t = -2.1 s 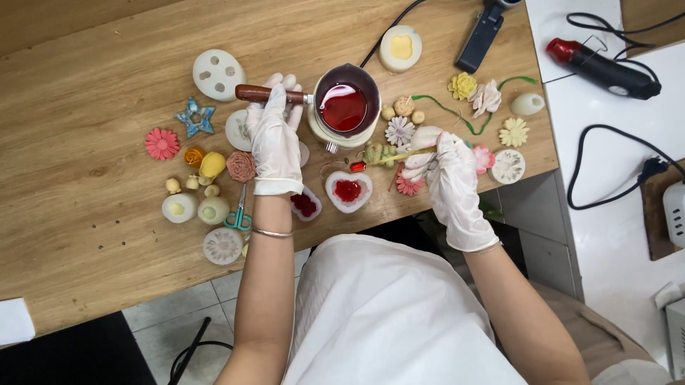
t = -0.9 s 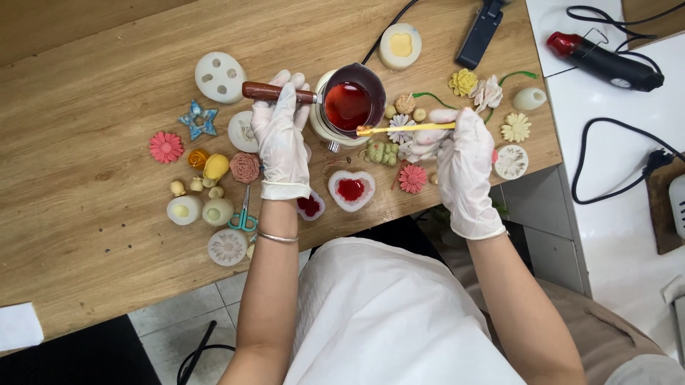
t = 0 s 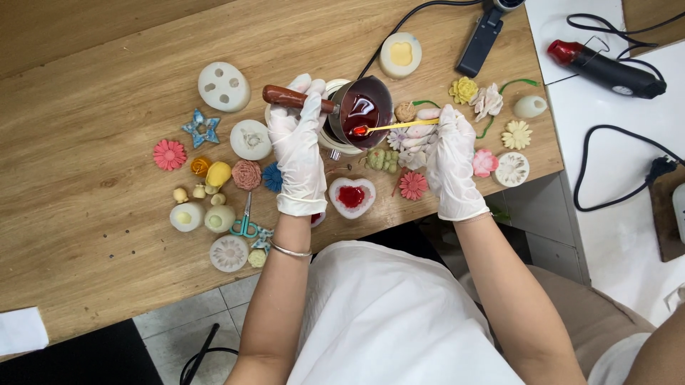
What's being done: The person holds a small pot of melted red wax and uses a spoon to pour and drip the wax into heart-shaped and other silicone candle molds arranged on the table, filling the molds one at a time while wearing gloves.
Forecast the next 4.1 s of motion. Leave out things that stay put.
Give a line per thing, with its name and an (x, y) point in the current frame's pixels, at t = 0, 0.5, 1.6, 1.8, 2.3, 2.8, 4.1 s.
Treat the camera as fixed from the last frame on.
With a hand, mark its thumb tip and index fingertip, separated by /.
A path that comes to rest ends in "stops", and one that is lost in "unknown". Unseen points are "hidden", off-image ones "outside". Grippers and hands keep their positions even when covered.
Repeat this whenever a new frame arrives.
long thin gold spoon: (399, 125) (403, 169) (394, 185) (413, 149) (397, 121) (402, 123) (386, 183)
left hand: (314, 98)/(302, 81) (289, 92)/(286, 78) (293, 90)/(290, 77) (296, 91)/(292, 77) (315, 89)/(305, 76) (322, 91)/(312, 73) (308, 86)/(300, 73)
right hand: (451, 106)/(427, 114) (448, 148)/(426, 153) (440, 162)/(417, 176) (476, 132)/(443, 139) (441, 98)/(419, 108) (453, 100)/(430, 111) (415, 164)/(400, 175)

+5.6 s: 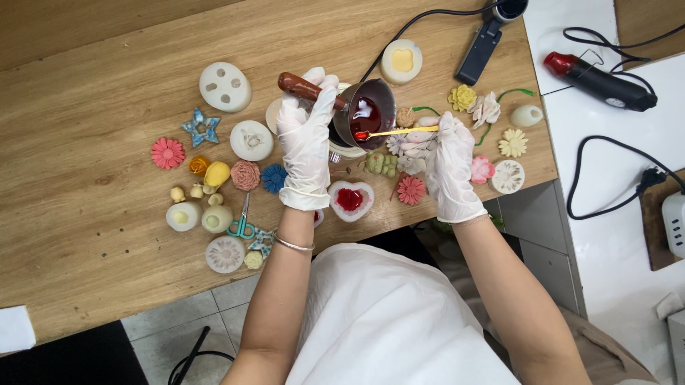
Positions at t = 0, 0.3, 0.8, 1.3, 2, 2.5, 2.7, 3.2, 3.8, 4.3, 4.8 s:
long thin gold spoon: (401, 132) (412, 138) (396, 196) (394, 192) (394, 194) (393, 196) (393, 194) (395, 200) (441, 166) (437, 112) (399, 127)
left hand: (329, 92)/(319, 72) (313, 90)/(304, 76) (292, 94)/(279, 81) (295, 108)/(274, 93) (263, 145)/(260, 130) (246, 156)/(244, 143) (245, 156)/(241, 143) (248, 162)/(241, 145) (246, 176)/(207, 153) (299, 188)/(257, 162) (302, 238)/(265, 216)
right hand: (450, 114)/(427, 122) (468, 123)/(441, 130) (434, 181)/(415, 188) (425, 180)/(409, 187) (414, 184)/(406, 188) (407, 187)/(401, 191) (414, 188)/(407, 193) (406, 195)/(404, 196) (487, 183)/(467, 173) (489, 117)/(462, 113) (445, 143)/(420, 131)

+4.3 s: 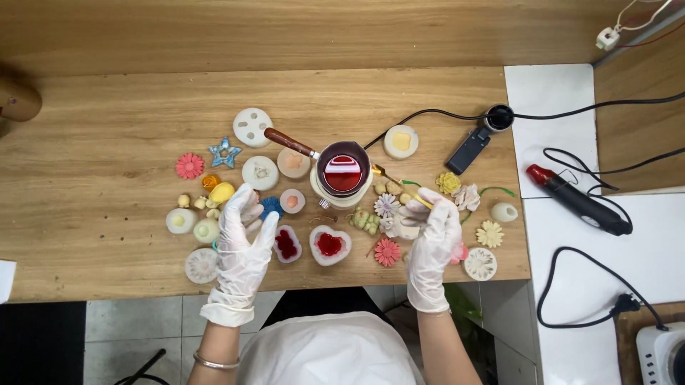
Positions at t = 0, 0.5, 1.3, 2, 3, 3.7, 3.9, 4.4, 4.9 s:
long thin gold spoon: (406, 189) (371, 193) (379, 197) (389, 200) (386, 199) (386, 210) (382, 226) (365, 256) (370, 258)
left hand: (275, 221)/(247, 190) (265, 269)/(239, 240) (264, 143)/(241, 117) (292, 133)/(305, 127) (307, 143)/(312, 127) (300, 143)/(304, 128) (297, 142)/(301, 127) (284, 141)/(292, 131) (314, 201)/(313, 192)
right hand: (445, 202)/(426, 195) (406, 215)/(389, 200) (399, 222)/(394, 203) (419, 222)/(407, 211) (417, 203)/(402, 201) (431, 217)/(411, 212) (426, 231)/(408, 227) (397, 252)/(382, 255) (416, 258)/(393, 260)

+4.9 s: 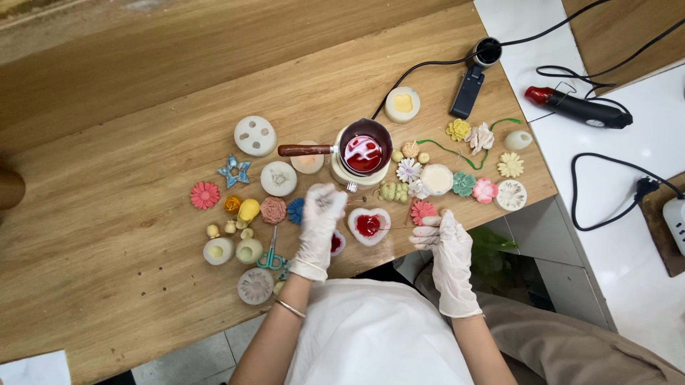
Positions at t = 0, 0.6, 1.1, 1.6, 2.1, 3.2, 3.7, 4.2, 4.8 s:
long thin gold spoon: (405, 229) (406, 237) (413, 221) (411, 155) (411, 155) (410, 166) (417, 175) (398, 219) (408, 219)
left hand: (337, 193)/(331, 185) (360, 195)/(355, 202) (337, 190)/(330, 188) (290, 149)/(300, 155) (307, 147)/(309, 140) (331, 146)/(325, 134) (305, 144)/(306, 140) (300, 146)/(300, 147) (302, 143)/(304, 139)
right hand: (449, 214)/(427, 223) (452, 222)/(429, 231) (469, 210)/(441, 216) (455, 148)/(433, 150) (446, 145)/(429, 149) (454, 152)/(433, 159) (467, 163)/(442, 168) (427, 203)/(412, 212) (450, 199)/(433, 209)

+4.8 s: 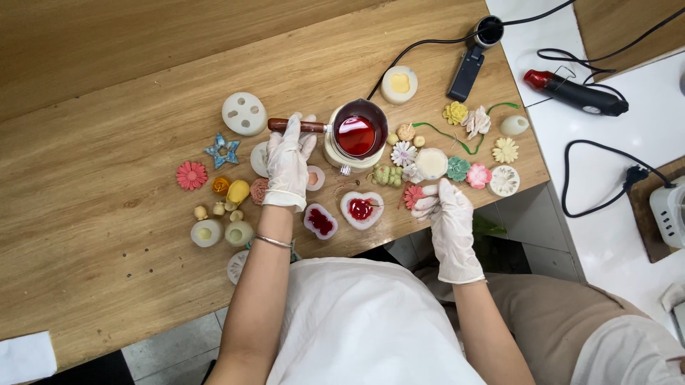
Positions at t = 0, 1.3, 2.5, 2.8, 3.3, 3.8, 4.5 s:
long thin gold spoon: (402, 202) (402, 148) (392, 199) (394, 203) (415, 142) (401, 143) (409, 182)
left hand: (294, 121)/(296, 117) (329, 119)/(324, 107) (300, 123)/(301, 119) (299, 123)/(300, 119) (309, 122)/(306, 113) (330, 118)/(323, 109) (296, 128)/(298, 127)
right hand: (446, 182)/(428, 192) (444, 133)/(424, 142) (421, 184)/(406, 191) (433, 182)/(415, 192) (469, 131)/(444, 136) (438, 125)/(421, 134) (457, 168)/(437, 170)

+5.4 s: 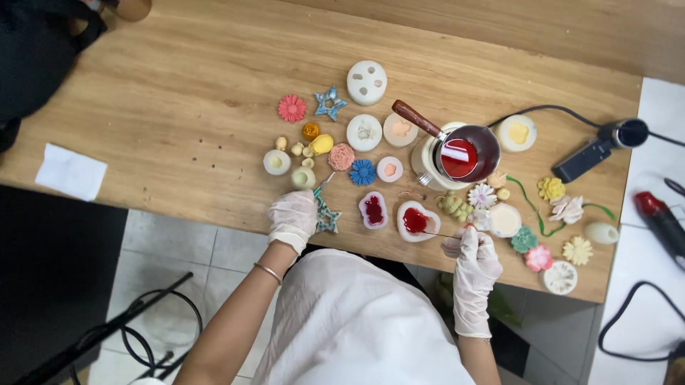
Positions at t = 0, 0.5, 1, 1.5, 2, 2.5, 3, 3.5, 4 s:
small metal pot with wooden handle: (468, 153) (468, 153) (468, 153) (468, 153) (468, 153) (468, 153) (478, 141) (486, 128) (486, 131)
long thin gold spoon: (441, 235) (445, 227) (446, 221) (452, 221) (458, 228) (464, 227) (527, 198) (533, 172) (509, 161)
small teal-handled scissors: (321, 188) (320, 203) (289, 260) (218, 336) hidden hidden hidden hidden hidden
left hand: (307, 203)/(306, 205) (307, 202)/(304, 203) (289, 230)/(297, 236) (217, 293)/(236, 261) (240, 289)/(254, 283) (339, 194)/(353, 189) (417, 105)/(414, 114) (429, 84)/(439, 89) (444, 88)/(451, 91)
right hand: (471, 232)/(461, 236) (467, 215)/(458, 219) (471, 205)/(461, 211) (480, 202)/(470, 213) (488, 208)/(476, 217) (486, 220)/(481, 223) (593, 218)/(560, 207) (592, 192)/(562, 182) (556, 160)/(531, 161)

